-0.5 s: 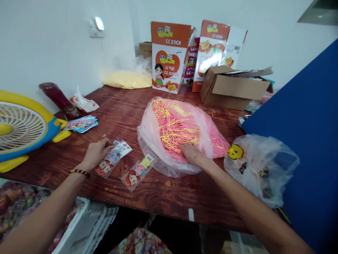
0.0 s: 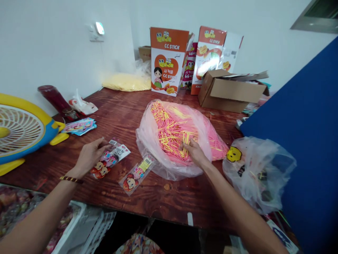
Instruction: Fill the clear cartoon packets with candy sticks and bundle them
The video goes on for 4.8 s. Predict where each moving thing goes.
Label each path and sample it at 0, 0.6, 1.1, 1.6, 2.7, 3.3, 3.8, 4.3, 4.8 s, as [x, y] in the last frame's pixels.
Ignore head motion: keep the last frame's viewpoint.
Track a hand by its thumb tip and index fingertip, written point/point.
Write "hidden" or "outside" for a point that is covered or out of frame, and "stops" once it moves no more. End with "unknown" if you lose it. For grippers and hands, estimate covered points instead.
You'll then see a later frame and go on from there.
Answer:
clear cartoon packet: [107, 160] [116, 165] [122, 172] [142, 183] [143, 193] [141, 200] [143, 197] [143, 193] [143, 180]
bunch of yellow candy sticks: [185, 142] [183, 145] [182, 148] [184, 150] [156, 161] [155, 166] [169, 155] [157, 163] [148, 169]
left hand: [111, 146]/[109, 147] [124, 150]/[121, 152] [129, 159]/[125, 159] [148, 170]/[146, 172] [151, 177]/[148, 182] [150, 181]/[146, 190] [149, 181]/[150, 190] [148, 178]/[151, 179] [146, 169]/[148, 167]
right hand: [182, 146]/[184, 146] [179, 144]/[175, 144] [178, 147]/[179, 146] [179, 149]/[179, 148] [157, 166]/[159, 171] [155, 172]/[158, 176] [167, 149]/[167, 147] [154, 161]/[151, 161] [152, 166]/[148, 159]

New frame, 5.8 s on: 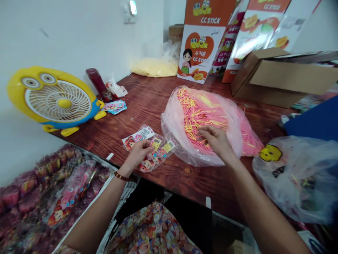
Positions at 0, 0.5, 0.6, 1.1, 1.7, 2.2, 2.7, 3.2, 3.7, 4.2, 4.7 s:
clear cartoon packet: [151, 155] [170, 147] stops
clear cartoon packet: [138, 137] [138, 137] [138, 137] [142, 135] [140, 137] [141, 136] [143, 139] [143, 141] [146, 145] [153, 152] [158, 157]
left hand: [158, 147]/[154, 148] [157, 138]/[156, 132] [150, 134]/[148, 129] [146, 133]/[141, 130] [142, 129]/[141, 131] [144, 127]/[141, 128] [148, 129]/[145, 129] [148, 131]/[144, 131] [150, 135]/[145, 135] [159, 139]/[153, 140] [166, 143]/[163, 145]
right hand: [200, 132]/[198, 132] [223, 133]/[219, 134] [219, 130]/[216, 133] [209, 129]/[208, 129] [214, 128]/[211, 129] [204, 137]/[204, 137] [212, 129]/[209, 130] [214, 130]/[208, 130] [207, 130]/[207, 133] [200, 140]/[201, 141] [202, 134]/[201, 137]

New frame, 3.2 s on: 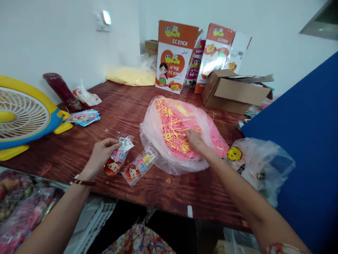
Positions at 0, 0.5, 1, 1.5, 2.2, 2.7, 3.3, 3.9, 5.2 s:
clear cartoon packet: [118, 157] [120, 161] [129, 169] [135, 174] [153, 177] [160, 173] [168, 162] [159, 159] [121, 165]
bunch of pink and yellow candy sticks: [185, 144] [186, 143] [180, 151] [183, 146] [181, 143] [173, 151] [170, 153] [162, 153] [126, 156]
left hand: [123, 145]/[118, 145] [125, 149]/[120, 150] [135, 154]/[129, 155] [144, 157]/[140, 158] [164, 163]/[161, 170] [167, 158]/[168, 158] [167, 149]/[168, 150] [160, 149]/[163, 148] [132, 161]/[127, 161]
right hand: [189, 137]/[185, 137] [183, 139]/[183, 141] [178, 149]/[178, 150] [179, 144]/[178, 145] [182, 138]/[181, 138] [177, 141]/[169, 138] [180, 146]/[177, 149] [173, 146]/[175, 154] [181, 140]/[183, 143]

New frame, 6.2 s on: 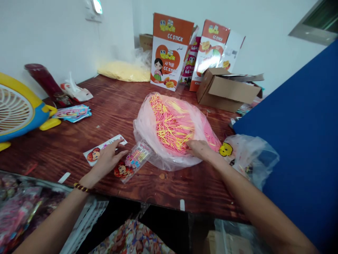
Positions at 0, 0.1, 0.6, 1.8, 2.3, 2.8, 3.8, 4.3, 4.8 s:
clear cartoon packet: [104, 150] [104, 150] [104, 150] [108, 146] [108, 149] [106, 149] [129, 164] [140, 170] [144, 173]
bunch of pink candy sticks: hidden hidden hidden [181, 139] [178, 143] [176, 145] [164, 136] [167, 137] [171, 138]
left hand: [128, 151]/[126, 141] [127, 151]/[126, 142] [132, 149]/[132, 141] [114, 142]/[111, 141] [115, 143]/[112, 140] [115, 139]/[109, 140] [139, 148]/[135, 151] [152, 154]/[150, 161] [154, 154]/[154, 160]
right hand: [187, 150]/[188, 149] [187, 150]/[189, 150] [169, 149]/[170, 147] [177, 137]/[178, 141] [176, 144]/[177, 143] [172, 145]/[173, 147] [162, 137]/[161, 140] [163, 139]/[164, 142] [171, 131]/[170, 132]

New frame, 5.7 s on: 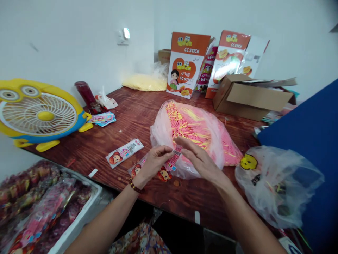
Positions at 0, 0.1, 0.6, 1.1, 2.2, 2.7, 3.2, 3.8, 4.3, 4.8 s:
clear cartoon packet: [168, 165] [169, 164] [164, 156] [159, 164] [147, 167] [142, 165] stops
bunch of pink candy sticks: [176, 152] [174, 157] [166, 154] [161, 159] hidden hidden hidden hidden hidden hidden
small bunch of candy sticks: hidden hidden hidden hidden hidden hidden hidden hidden [203, 132] [193, 152]
left hand: [174, 153]/[175, 154] [172, 153]/[174, 153] [166, 151]/[167, 151] [167, 161]/[165, 160] [150, 158]/[149, 152] [132, 146]/[130, 142] [133, 148]/[129, 143] [131, 145]/[128, 142] [128, 144]/[126, 142] [126, 142]/[125, 141]
right hand: [180, 152]/[176, 142] [182, 152]/[180, 148] [177, 150]/[178, 153] [169, 153]/[172, 155] [195, 145]/[192, 147] [200, 142]/[198, 143] [195, 141]/[194, 140] [197, 141]/[196, 142] [198, 136]/[197, 139] [190, 151]/[190, 153]

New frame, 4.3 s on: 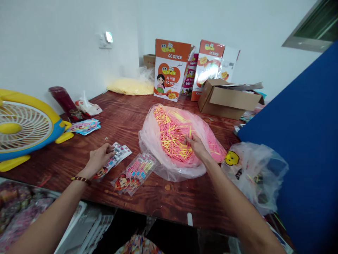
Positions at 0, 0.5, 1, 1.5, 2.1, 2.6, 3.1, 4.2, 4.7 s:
clear cartoon packet: [109, 160] [109, 160] [108, 162] [108, 162] [107, 161] [112, 160] hidden [144, 181] [140, 185]
small bunch of candy sticks: [190, 134] [182, 154] hidden hidden [181, 141] [178, 154] [179, 156] [160, 154] [157, 157]
right hand: [186, 138]/[185, 140] [179, 153]/[180, 155] [173, 143]/[175, 140] [181, 143]/[180, 144] [178, 143]/[177, 143] [175, 156]/[178, 157] [175, 155]/[176, 154] [159, 158]/[162, 160] [157, 160]/[159, 163]

